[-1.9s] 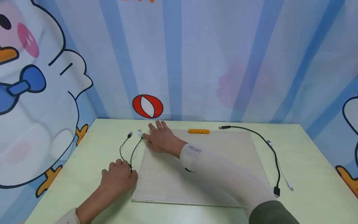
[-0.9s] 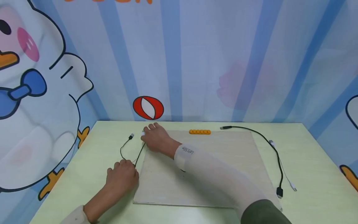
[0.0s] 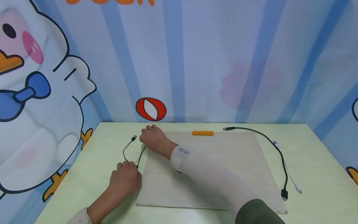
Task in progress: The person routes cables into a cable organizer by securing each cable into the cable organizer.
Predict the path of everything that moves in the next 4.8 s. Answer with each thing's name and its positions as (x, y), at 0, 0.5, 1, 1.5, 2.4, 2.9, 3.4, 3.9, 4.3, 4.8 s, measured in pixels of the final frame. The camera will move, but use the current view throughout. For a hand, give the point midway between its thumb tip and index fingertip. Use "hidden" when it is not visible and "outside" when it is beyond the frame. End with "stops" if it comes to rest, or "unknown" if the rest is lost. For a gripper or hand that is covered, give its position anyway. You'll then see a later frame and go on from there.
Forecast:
short black USB cable: (141, 155) (140, 155) (141, 155) (144, 153) (156, 151) (162, 149) (170, 148) (175, 147) (181, 146) (187, 145)
left hand: (138, 168) (138, 168) (139, 169) (142, 167) (154, 167) (160, 165) (167, 164) (173, 162) (179, 161) (185, 160)
right hand: (149, 139) (148, 140) (146, 137) (151, 135) (162, 134) (167, 133) (174, 131) (179, 130) (184, 129) (189, 130)

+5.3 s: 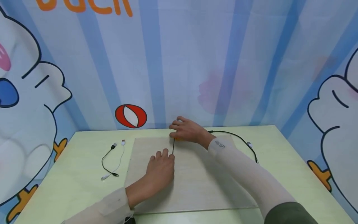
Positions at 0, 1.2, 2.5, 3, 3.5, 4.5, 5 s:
left hand: (171, 161) (174, 159) (176, 161) (177, 161) (176, 161) (171, 157) (162, 159)
right hand: (175, 134) (178, 131) (177, 131) (178, 131) (177, 132) (175, 131) (166, 133)

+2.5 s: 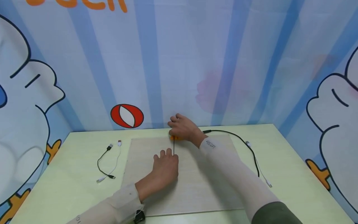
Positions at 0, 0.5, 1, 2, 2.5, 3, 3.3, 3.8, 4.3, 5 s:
left hand: (174, 162) (175, 161) (174, 162) (169, 158) (159, 160) (150, 163) (144, 165) (134, 168) (123, 172) (111, 175)
right hand: (175, 131) (175, 131) (174, 132) (173, 131) (164, 133) (158, 135) (155, 137) (145, 142) (137, 144) (130, 147)

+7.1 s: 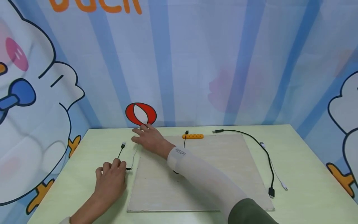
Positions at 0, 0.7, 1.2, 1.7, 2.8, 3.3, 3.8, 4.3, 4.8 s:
short white USB cable: (134, 157) (137, 157) (139, 158) (143, 158) (161, 157) (169, 155) (174, 152) (180, 149) (184, 148)
left hand: (129, 168) (133, 167) (135, 167) (139, 168) (158, 166) (166, 164) (172, 162) (178, 160) (183, 159)
right hand: (141, 138) (144, 137) (148, 136) (152, 137) (164, 136) (172, 133) (177, 132) (182, 131) (186, 131)

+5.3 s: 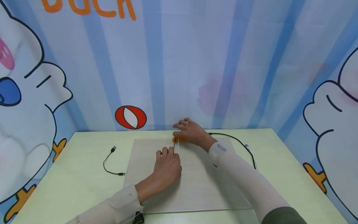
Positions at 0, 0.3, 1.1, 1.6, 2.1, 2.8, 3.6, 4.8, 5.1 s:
left hand: (176, 161) (177, 161) (180, 160) (181, 160) (181, 160) (179, 161) (164, 163) (139, 168) (137, 167)
right hand: (179, 134) (179, 133) (178, 133) (178, 133) (178, 134) (178, 135) (167, 136) (147, 145) (142, 145)

